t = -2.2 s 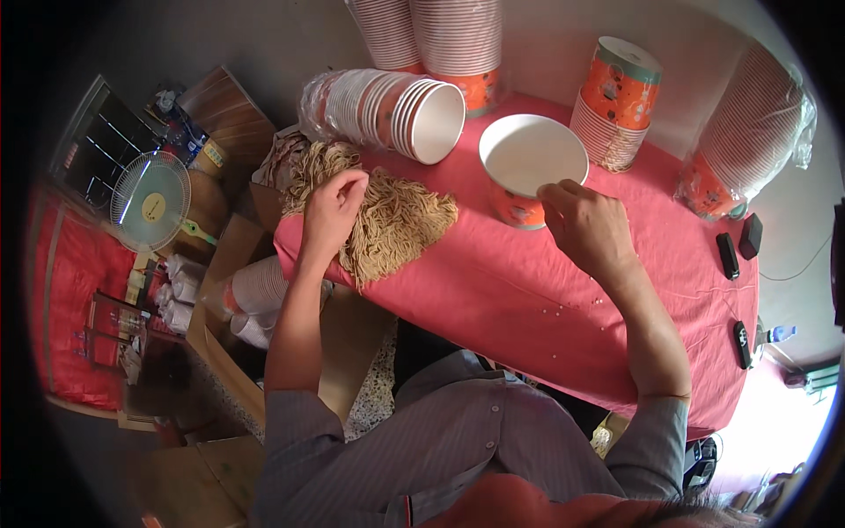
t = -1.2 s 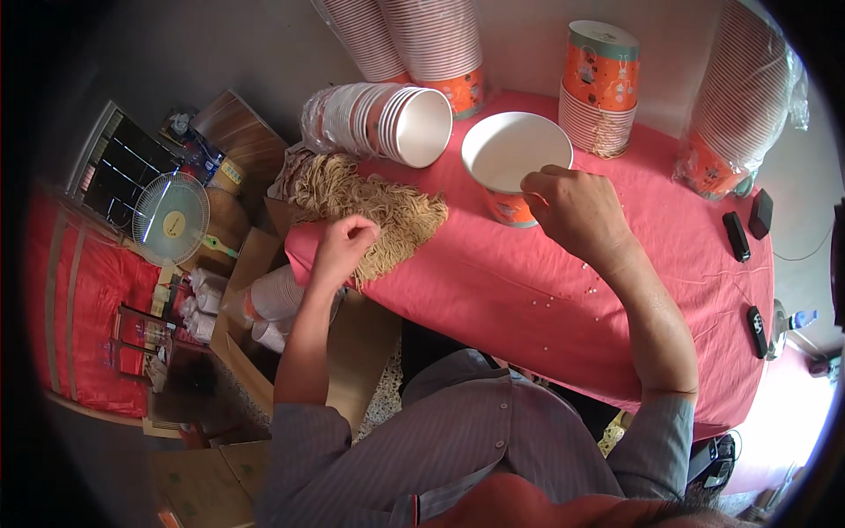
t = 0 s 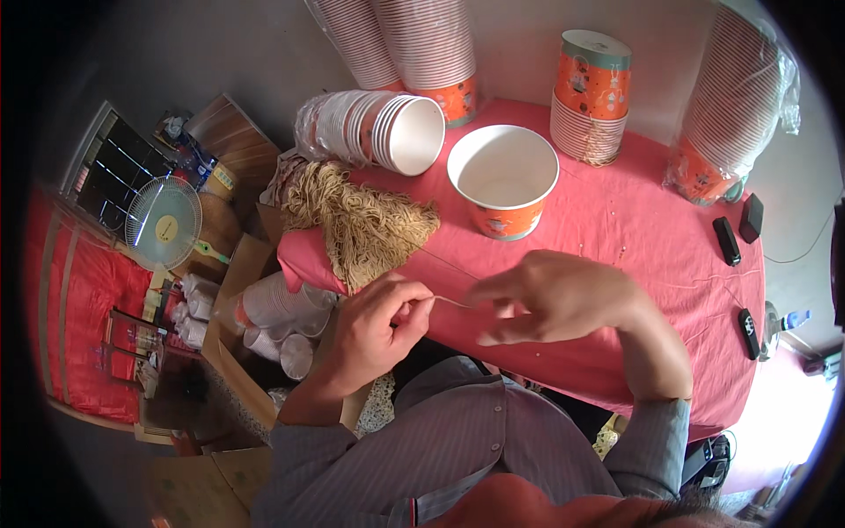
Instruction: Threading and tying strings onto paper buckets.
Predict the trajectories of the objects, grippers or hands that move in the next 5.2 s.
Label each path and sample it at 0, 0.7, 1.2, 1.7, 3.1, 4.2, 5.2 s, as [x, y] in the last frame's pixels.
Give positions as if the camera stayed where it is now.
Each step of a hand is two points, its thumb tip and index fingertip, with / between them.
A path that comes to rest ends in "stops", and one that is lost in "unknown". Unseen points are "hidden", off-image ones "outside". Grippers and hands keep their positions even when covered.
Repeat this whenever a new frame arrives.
orange Halloween paper bucket: [504, 181] [504, 181] [504, 181] [504, 192] [485, 200] [475, 199] [461, 192]
single tan twine string: [449, 301] [577, 321] [596, 266] [584, 279] [578, 277] [577, 284] [581, 291]
left hand: [430, 304]/[426, 296] [504, 231]/[505, 220] [503, 207]/[502, 196] [468, 210]/[464, 207] [446, 219]/[447, 218] [445, 212]/[447, 192] [422, 198]/[428, 187]
right hand: [491, 337]/[469, 300] [513, 239]/[501, 201] [566, 175]/[561, 168] [557, 151]/[556, 155] [535, 170]/[532, 174] [529, 163]/[525, 168] [519, 175]/[515, 179]

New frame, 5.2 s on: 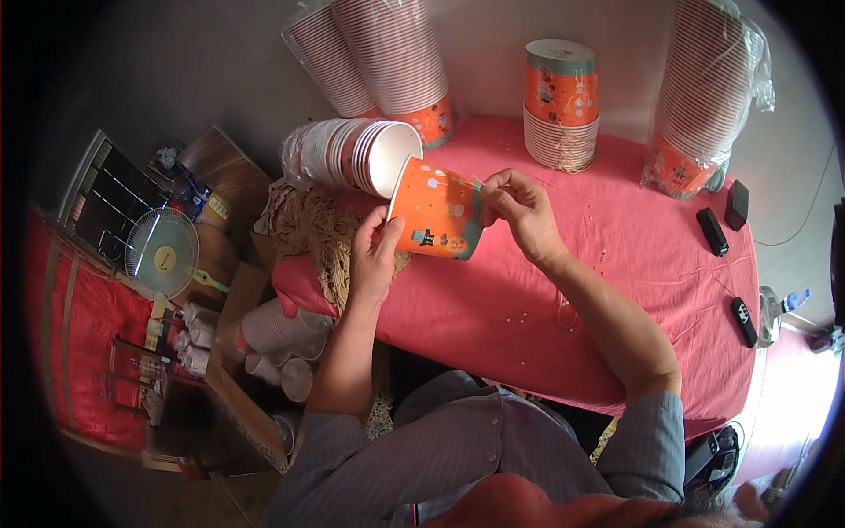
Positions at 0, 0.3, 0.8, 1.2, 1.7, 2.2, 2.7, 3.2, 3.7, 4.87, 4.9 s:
orange Halloween paper bucket: [436, 211] [445, 203] [453, 214] [458, 207] [464, 204] [466, 206] [462, 212] [464, 220] [442, 213] stops
single tan twine string: [560, 297] [559, 291] [552, 271] [553, 270] [553, 270] [551, 268] [556, 278] [561, 296] [554, 289] [559, 300] [560, 300]
left hand: [399, 220]/[405, 209] [397, 232]/[401, 217] [409, 227]/[411, 202] [415, 224]/[418, 202] [429, 216]/[431, 223] [426, 213]/[426, 222] [426, 203]/[430, 207] [442, 226]/[443, 202] [441, 233]/[440, 208] [454, 233]/[448, 232] [455, 234]/[449, 232]
right hand: [490, 190]/[486, 195] [503, 175]/[500, 182] [519, 171]/[518, 176] [523, 169]/[522, 173] [526, 169]/[526, 174] [522, 170]/[522, 173] [521, 165]/[518, 168] [488, 185]/[485, 182] [477, 212]/[474, 210] [479, 224]/[476, 210] [479, 223]/[476, 210]

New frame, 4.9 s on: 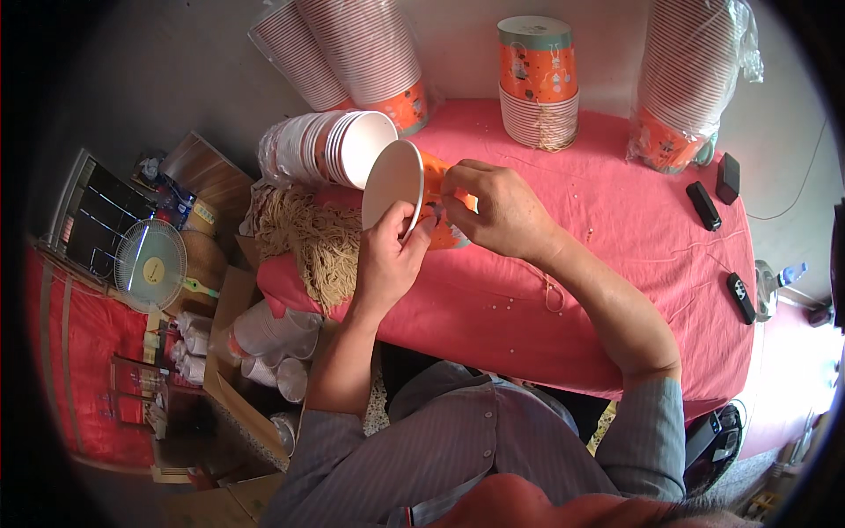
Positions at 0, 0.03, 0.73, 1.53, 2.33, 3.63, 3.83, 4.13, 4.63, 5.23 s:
orange Halloween paper bucket: [415, 195] [415, 196] [415, 195] [437, 213] [419, 143] stops
single tan twine string: [545, 284] [546, 284] [543, 278] [541, 260] [521, 266] [436, 218] [440, 205] [467, 171] [456, 177] [468, 198]
left hand: [431, 221]/[425, 219] [432, 221]/[425, 220] [426, 208]/[426, 182] [407, 180]/[404, 173] [432, 207]/[434, 200] [432, 223]/[438, 219] [442, 208]/[451, 208] [454, 164]/[464, 167] [443, 167]/[448, 168] [460, 195]/[463, 196]
right hand: [455, 209]/[451, 195] [456, 208]/[451, 195] [461, 206]/[454, 191] [464, 190]/[466, 184] [461, 214]/[458, 217] [448, 236]/[451, 235] [458, 224]/[461, 224] [483, 190]/[491, 188] [458, 228]/[471, 223] [481, 169]/[471, 174]

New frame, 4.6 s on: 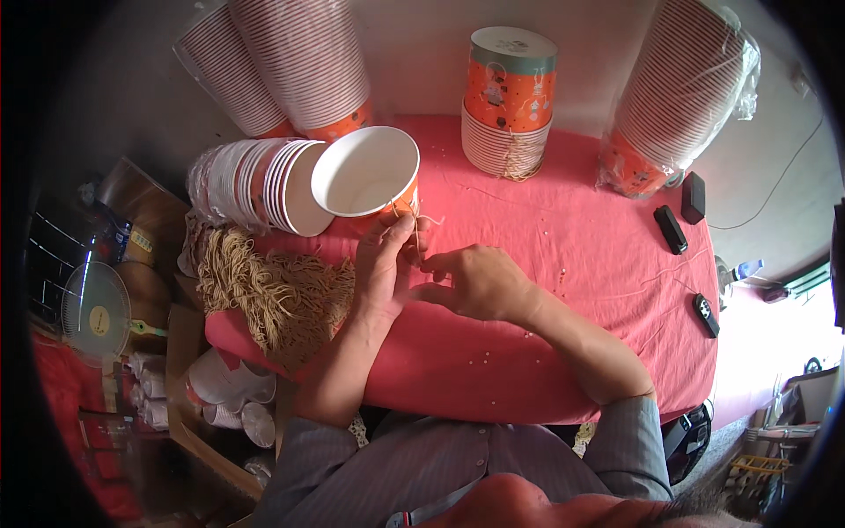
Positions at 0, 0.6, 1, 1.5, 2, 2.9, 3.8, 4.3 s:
single tan twine string: [420, 227] [436, 251] [427, 249] [427, 246] [413, 241] [431, 249] [420, 238] [419, 240]
left hand: [406, 217]/[410, 215] [426, 249]/[429, 248] [405, 241]/[413, 240] [414, 253]/[411, 243] [409, 251]/[405, 241] [407, 240]/[411, 241] [413, 243]/[417, 240] [414, 242]/[419, 242]
right hand: [426, 285]/[437, 274] [450, 218]/[437, 223] [429, 225]/[424, 221] [427, 229]/[417, 221] [422, 236]/[416, 230] [438, 238]/[436, 225] [431, 248]/[424, 250] [430, 256]/[428, 244]

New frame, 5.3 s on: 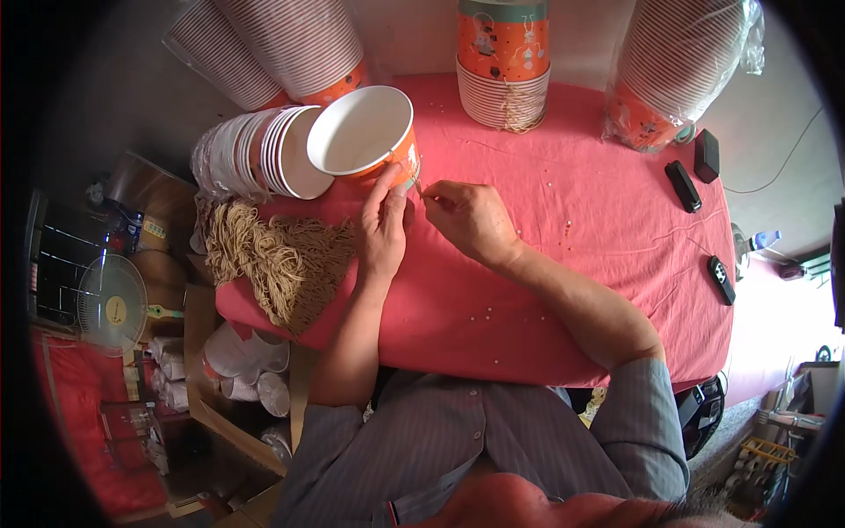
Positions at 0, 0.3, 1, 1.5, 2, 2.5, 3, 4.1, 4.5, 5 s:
single tan twine string: [419, 189] [416, 188] [413, 190] [403, 192] [400, 192] [398, 199] [405, 194] stops
left hand: [399, 187]/[400, 168] [401, 182]/[402, 171] [412, 182]/[417, 183] [397, 191]/[405, 196] [388, 190]/[395, 188] [381, 187]/[394, 185] [384, 197]/[402, 173] [414, 203]/[413, 193] [412, 201]/[411, 191] [406, 199]/[403, 182]

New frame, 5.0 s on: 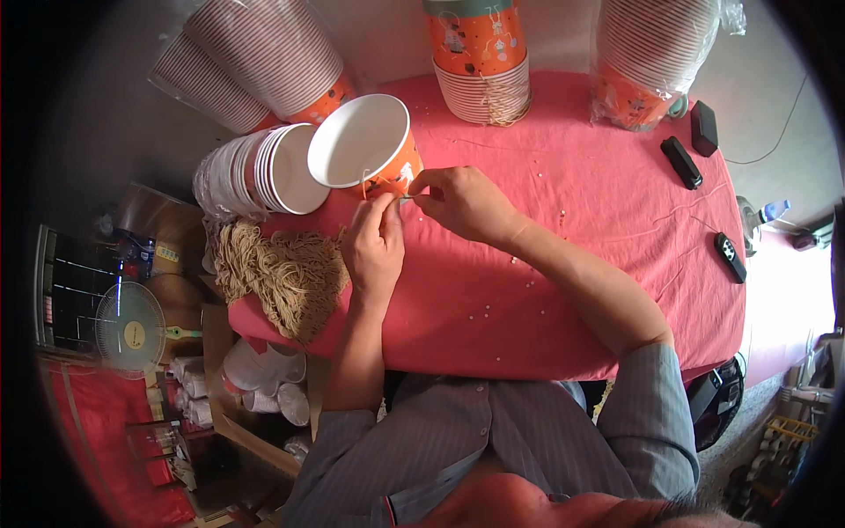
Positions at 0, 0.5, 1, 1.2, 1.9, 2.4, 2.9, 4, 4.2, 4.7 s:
orange Halloween paper bucket: [366, 148] [366, 148] [363, 149] [362, 149] [384, 146] [383, 148] [379, 148] [438, 127] [436, 135] [482, 151]
single tan twine string: [396, 197] [369, 186] [399, 185] [426, 176] [481, 120] [498, 152] [514, 153] [467, 107] [442, 116] [559, 187]
left hand: [394, 206]/[389, 190] [410, 206]/[408, 189] [374, 186]/[373, 167] [378, 182]/[373, 166] [397, 185]/[386, 170] [392, 185]/[389, 176] [393, 185]/[389, 177] [384, 136]/[383, 123] [387, 132]/[384, 120] [413, 141]/[412, 131]
right hand: [425, 198]/[419, 184] [427, 214]/[417, 191] [433, 190]/[428, 180] [486, 165]/[490, 158] [624, 66]/[559, 33] [715, 112]/[655, 61] [755, 109]/[715, 70] [480, 119]/[480, 109] [465, 135]/[459, 113] [443, 124]/[436, 136]

